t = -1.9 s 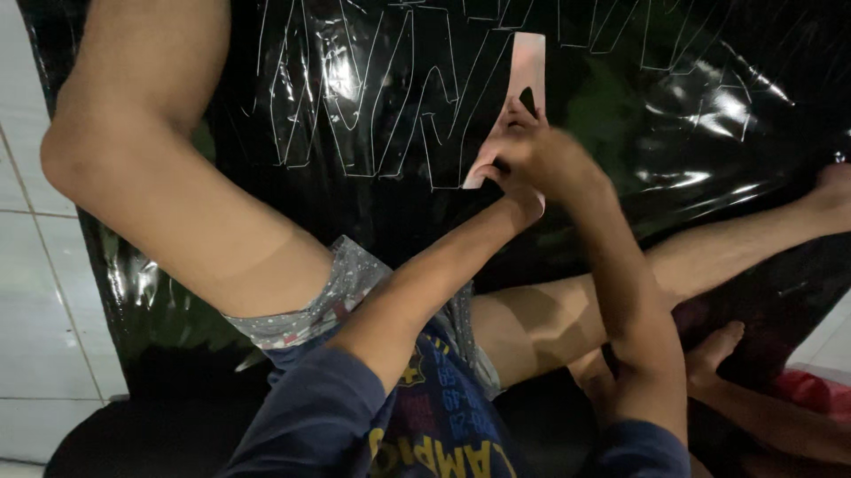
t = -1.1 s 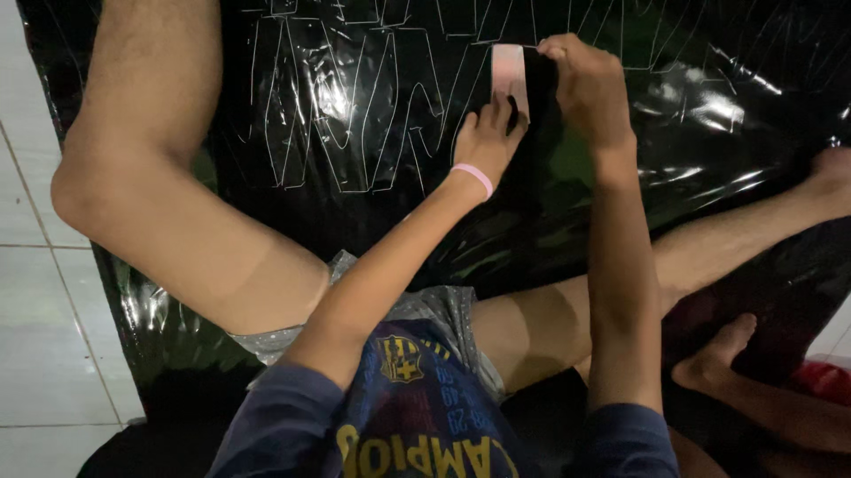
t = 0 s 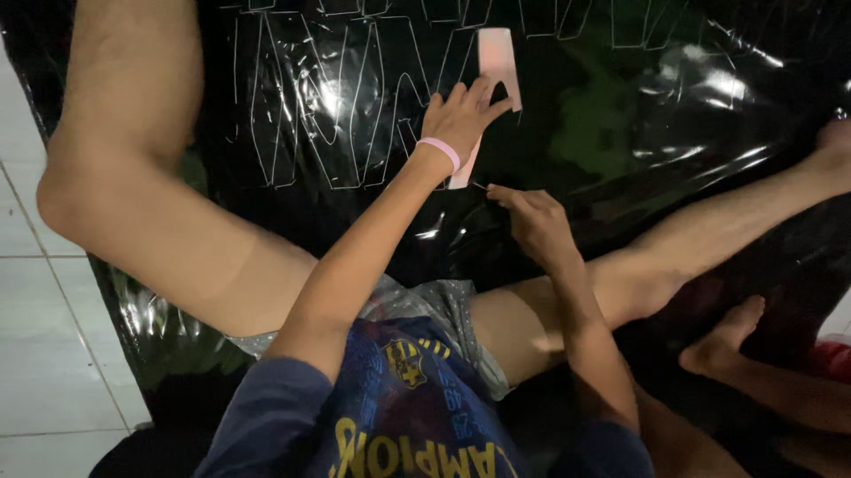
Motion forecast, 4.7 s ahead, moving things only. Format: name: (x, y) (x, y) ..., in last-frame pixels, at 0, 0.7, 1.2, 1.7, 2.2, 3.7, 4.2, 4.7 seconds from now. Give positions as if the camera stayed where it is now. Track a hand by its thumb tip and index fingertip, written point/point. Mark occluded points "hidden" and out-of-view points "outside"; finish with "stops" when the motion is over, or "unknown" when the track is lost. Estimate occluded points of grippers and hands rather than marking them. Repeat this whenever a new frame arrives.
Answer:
pink Y-shaped paper template: (496, 77) (498, 76) (495, 75) (492, 69) (441, 142) (516, 143) stops
thin marking pen: (480, 186) (526, 109) (539, 101) (524, 112) (576, 145) (607, 156) stops
left hand: (464, 134)/(510, 96) (466, 139)/(512, 79) (461, 145)/(511, 84) (465, 136)/(512, 87) (439, 99)/(442, 72) (470, 184)/(483, 156) stops
right hand: (504, 205)/(489, 195) (550, 111)/(538, 107) (559, 111)/(552, 106) (543, 126)/(536, 115) (600, 162)/(591, 153) (511, 166)/(552, 93) (511, 164)/(547, 93) (510, 166)/(544, 92)

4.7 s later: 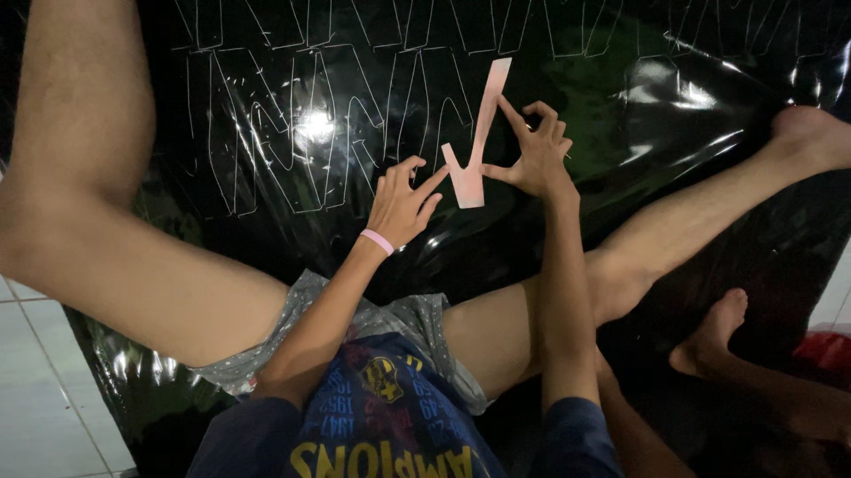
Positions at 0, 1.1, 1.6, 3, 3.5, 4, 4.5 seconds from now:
pink Y-shaped paper template: (475, 155) (475, 154) (475, 153) (496, 109) (485, 150) (484, 145) (488, 119)
thin marking pen: (568, 157) (568, 155) (569, 154) (456, 141) (461, 141) (493, 94) (519, 53)
left hand: (437, 198)/(446, 168) (438, 197)/(447, 166) (457, 193)/(451, 165) (471, 190)/(479, 172) (472, 183)/(462, 160) (459, 191)/(480, 142) (474, 190)/(491, 135)
right hand: (476, 178)/(501, 105) (478, 173)/(504, 101) (477, 172)/(503, 100) (470, 160)/(462, 137) (486, 142)/(476, 140) (517, 93)/(505, 92) (536, 46)/(527, 51)

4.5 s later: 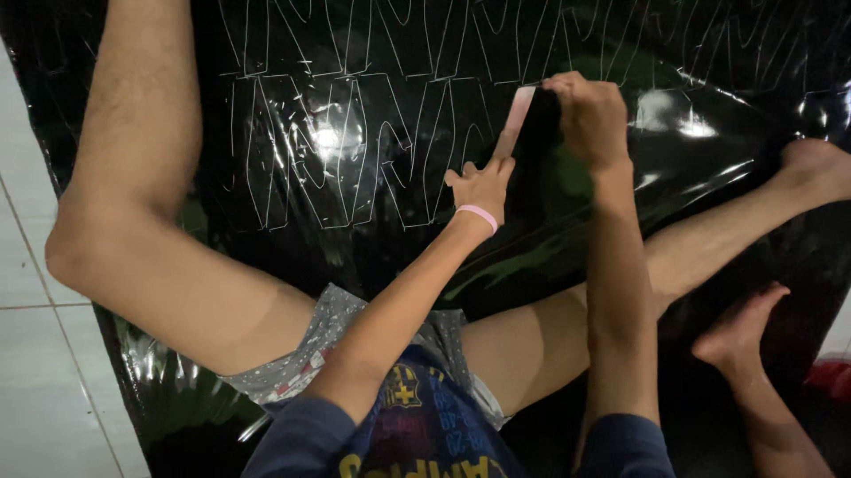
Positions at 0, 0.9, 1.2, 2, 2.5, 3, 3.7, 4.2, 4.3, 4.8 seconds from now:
pink Y-shaped paper template: (507, 143) (502, 162) (498, 159) (326, 210) (402, 212) (372, 226) (296, 256) (279, 238) (280, 237) (288, 227)
thin marking pen: (541, 85) (490, 235) (521, 221) (519, 204) (491, 197) hidden hidden (386, 221) (393, 223) (388, 230)
left hand: (492, 211)/(510, 159) (475, 198)/(502, 148) (471, 192)/(508, 170) (389, 223)/(399, 208) (417, 269)/(436, 238) (162, 296)/(147, 292) (113, 378)/(71, 373) outside outside outside
right hand: (559, 79)/(548, 84) (511, 247)/(502, 239) (542, 234)/(535, 229) (537, 218)/(530, 211) (498, 217)/(503, 198) (403, 251)/(408, 204) (316, 267)/(299, 243) (325, 245)/(314, 224) (327, 246)/(318, 225) (322, 239)/(321, 209)

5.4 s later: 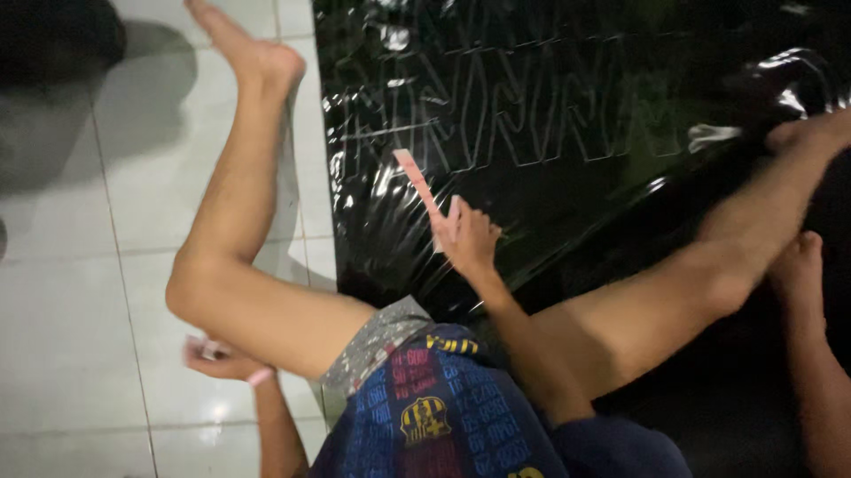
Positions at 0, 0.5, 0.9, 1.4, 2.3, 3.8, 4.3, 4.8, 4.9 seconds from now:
pink Y-shaped paper template: (431, 203) (389, 228) (390, 180) (391, 176) (391, 173) hidden hidden hidden hidden
thin marking pen: (501, 230) (474, 253) (533, 277) (590, 300) hidden (621, 286) (612, 282) stops
left hand: (201, 181)/(170, 186) (366, 233)/(359, 215) (429, 201)/(414, 172) (426, 197)/(406, 171) (426, 196)/(409, 169) (829, 46)/(826, 5) (812, 38)/outside stops
right hand: (435, 225)/(456, 193) (414, 249)/(429, 217) (636, 245)/(668, 244) (633, 287)/(631, 292) (581, 277)/(609, 278) (594, 246)/(619, 237) (586, 244)/(607, 237) stops

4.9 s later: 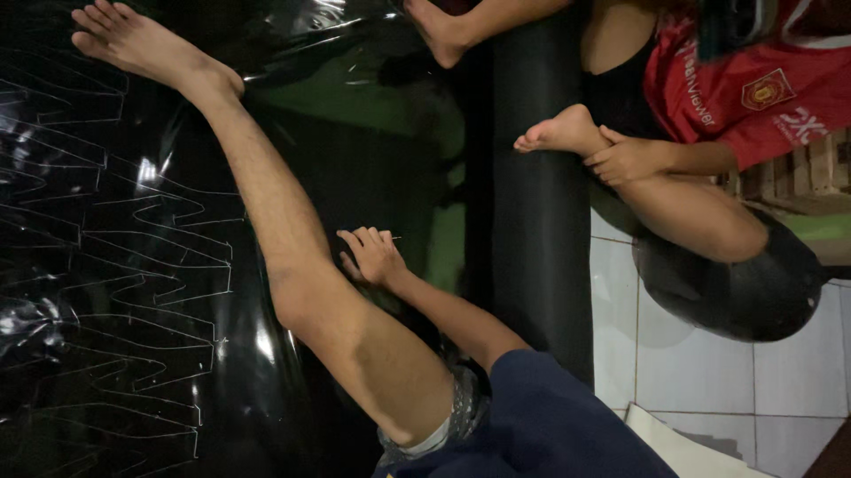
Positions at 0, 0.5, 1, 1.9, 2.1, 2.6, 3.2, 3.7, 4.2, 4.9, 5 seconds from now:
thin marking pen: (395, 238) (394, 236) (346, 251) (245, 284) (242, 284) (243, 280) (244, 279) (240, 279) (226, 259) (241, 203) (257, 208)
glossy black vinyl sheet: (233, 246) (233, 246) (233, 246) (233, 246) (233, 246) (233, 246) (233, 246) (233, 246) (257, 203) (245, 177) (218, 193)
left hand: outside outside (181, 427)/(136, 438) outside outside outside outside outside outside (139, 439)/(74, 462) (144, 433)/(81, 449)
right hand: (342, 255)/(340, 231) (340, 253)/(338, 228) (299, 191)/(298, 171) (186, 324)/(162, 289) (184, 326)/(158, 289) (187, 322)/(164, 285) (192, 318)/(166, 286) (181, 330)/(154, 288) (165, 319)/(129, 265) (185, 258)/(162, 212) (190, 256)/(167, 213)

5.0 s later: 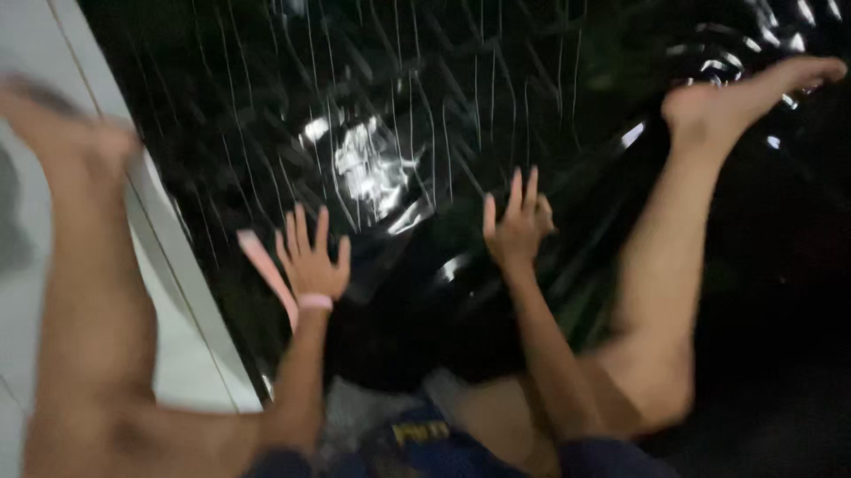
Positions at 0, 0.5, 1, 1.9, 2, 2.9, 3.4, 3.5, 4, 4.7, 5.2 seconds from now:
pink Y-shaped paper template: (278, 285) (258, 242) (258, 249) (262, 247) (264, 247) (218, 171) (275, 193) (259, 179) (254, 175) (269, 188) (316, 190)
thin marking pen: (552, 228) (556, 203) (541, 202) (515, 210) (518, 207) hidden hidden hidden hidden hidden hidden
glossy black vinyl sheet: (532, 159) (493, 170) (496, 146) (512, 129) (503, 116) (462, 105) (465, 150) (453, 139) (448, 162) (507, 164) (507, 164)
left hand: (347, 229)/(321, 194) (329, 193)/(302, 161) (322, 207)/(291, 174) (332, 218)/(304, 190) (333, 222)/(306, 193) (282, 133)/(250, 102) (339, 165)/(313, 133) (326, 165)/(305, 134) (316, 166)/(294, 140) (264, 230)/(218, 228) (362, 224)/(333, 196)
right hand: (486, 189)/(516, 159) (484, 173)/(509, 141) (483, 171)/(521, 144) (453, 183)/(482, 153) (455, 178)/(485, 149) (495, 78)/(514, 26) (630, 326)/(651, 312) (622, 345)/(636, 344) (671, 410)/(689, 396) (557, 290)/(583, 275) (598, 285)/(627, 279)

